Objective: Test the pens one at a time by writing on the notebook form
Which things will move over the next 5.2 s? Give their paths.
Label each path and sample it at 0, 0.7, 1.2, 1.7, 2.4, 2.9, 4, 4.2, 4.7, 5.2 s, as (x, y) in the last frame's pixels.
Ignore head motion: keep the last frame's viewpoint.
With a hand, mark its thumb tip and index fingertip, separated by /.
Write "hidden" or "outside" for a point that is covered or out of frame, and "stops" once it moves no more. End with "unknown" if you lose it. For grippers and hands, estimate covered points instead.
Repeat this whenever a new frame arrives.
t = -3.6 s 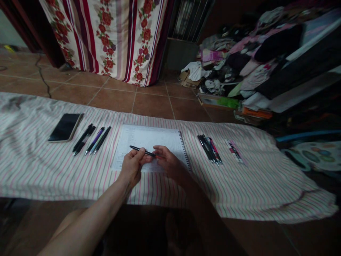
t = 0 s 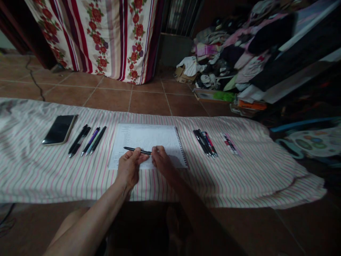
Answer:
black and rose-gold pen: (142, 151) (141, 150) (142, 150) (140, 149) (140, 149) (142, 150) (147, 146) (155, 140) (169, 134) (156, 132)
left hand: (141, 148)/(141, 154) (138, 146)/(138, 152) (142, 145)/(140, 153) (137, 147)/(137, 150) (136, 146)/(137, 150) (141, 143)/(139, 152) (144, 140)/(144, 150) (147, 140)/(151, 146) (146, 150)/(151, 148) (140, 151)/(143, 148)
right hand: (154, 146)/(153, 152) (153, 146)/(149, 152) (155, 145)/(155, 157) (154, 151)/(153, 146) (154, 148)/(150, 154) (155, 149)/(152, 156) (146, 146)/(143, 141) (156, 135)/(151, 135) (158, 129)/(162, 130) (146, 128)/(147, 128)

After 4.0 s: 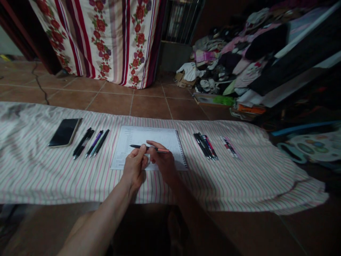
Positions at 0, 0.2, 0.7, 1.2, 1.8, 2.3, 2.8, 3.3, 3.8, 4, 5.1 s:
black and rose-gold pen: (150, 149) (157, 143) (169, 136) (156, 134) (147, 126) (139, 126) (130, 126) (131, 129) (136, 126) (136, 125) (222, 153)
left hand: (147, 143)/(146, 153) (150, 143)/(153, 149) (148, 153)/(153, 151) (142, 154)/(145, 151) (141, 153)/(142, 148) (134, 148)/(136, 142) (131, 149)/(134, 139) (131, 150)/(134, 140) (131, 149)/(133, 146) (131, 149)/(133, 146) (154, 158)/(152, 155)
right hand: (149, 149)/(146, 144) (158, 138)/(153, 138) (160, 132)/(164, 134) (148, 132)/(149, 131) (141, 126)/(143, 128) unknown

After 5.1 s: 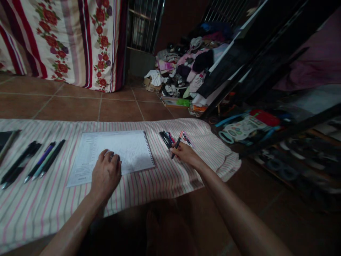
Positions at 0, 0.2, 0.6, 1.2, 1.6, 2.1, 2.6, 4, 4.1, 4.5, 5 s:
clear pen with black grip: (19, 162) (19, 162) (19, 162) (19, 162) (19, 162) (19, 162) (19, 162) (18, 156) (18, 150) (82, 151) (99, 152)
left hand: (121, 161)/(119, 158) (121, 161)/(119, 157) (121, 161)/(119, 157) (120, 161)/(119, 156) (119, 161)/(120, 157) (112, 160)/(114, 159) (71, 155)/(74, 153) (20, 161)/(20, 159) (22, 156)/(20, 151) (84, 151)/(79, 151) (108, 152)/(103, 150)
right hand: (171, 150)/(172, 149) (178, 149)/(180, 149) (179, 144)/(179, 145) (177, 145)/(176, 142) (177, 144)/(176, 143) (166, 135)/(165, 133) (116, 155)/(112, 150) (109, 158)/(104, 155) (109, 157)/(104, 154) (106, 157)/(107, 152) (118, 149)/(117, 150)

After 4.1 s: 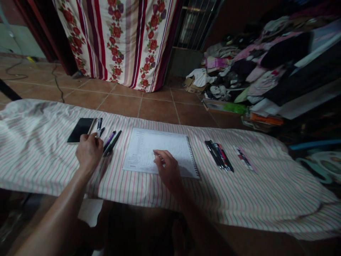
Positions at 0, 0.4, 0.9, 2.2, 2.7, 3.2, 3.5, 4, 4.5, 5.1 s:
clear pen with black grip: (98, 134) (137, 145) (150, 150) (157, 152) (158, 159) stops
left hand: (101, 139)/(99, 135) (140, 146)/(137, 145) (159, 152)/(154, 149) (164, 155)/(162, 149) (162, 164)/(163, 156) (161, 161)/(161, 159) (161, 160)/(162, 166) (160, 161)/(160, 163) (159, 159)/(158, 159) (159, 159)/(158, 159)
right hand: (157, 157)/(152, 153) (157, 156)/(155, 151) (168, 152)/(165, 152) (175, 148)/(171, 147) (170, 152)/(167, 149) (169, 153)/(166, 154) (168, 153)/(164, 152) (168, 153)/(167, 154) stops

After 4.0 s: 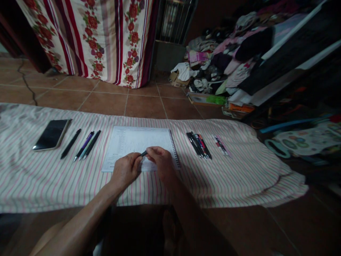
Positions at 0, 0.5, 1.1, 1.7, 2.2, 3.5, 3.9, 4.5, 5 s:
small pen tip cone: hidden hidden hidden hidden (148, 150) (163, 150) (153, 152) stops
right hand: (147, 148)/(147, 150) (147, 148)/(147, 150) (147, 148)/(146, 147) (148, 148)/(147, 145) (149, 146)/(148, 147) (163, 150)/(160, 148) (164, 153)/(161, 146) (153, 153)/(151, 148) (153, 153)/(150, 152)

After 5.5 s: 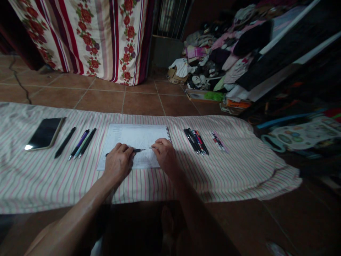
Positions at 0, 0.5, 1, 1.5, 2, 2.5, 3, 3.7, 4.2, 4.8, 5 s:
clear pen with black grip: (128, 151) (129, 152) (130, 152) (130, 153) (126, 153) (120, 152) (121, 152) (133, 153) (137, 157) stops
thin pen ink refill: hidden hidden hidden (145, 151) (144, 150) (146, 147) (145, 143) (144, 144) hidden hidden hidden
left hand: (134, 153)/(134, 152) (134, 153)/(134, 153) (135, 154)/(135, 153) (136, 155)/(136, 152) (132, 154)/(132, 152) (125, 153)/(125, 151) (126, 154)/(126, 151) (138, 155)/(137, 153) (141, 158)/(142, 158) stops
right hand: (153, 148)/(151, 148) (153, 149)/(150, 146) (148, 151)/(145, 148) (149, 150)/(145, 151) (154, 146)/(150, 148) (161, 142)/(158, 145) (158, 142)/(156, 143) (156, 141)/(153, 140) (144, 149)/(146, 154) (145, 147)/(145, 150) (143, 150)/(146, 152)

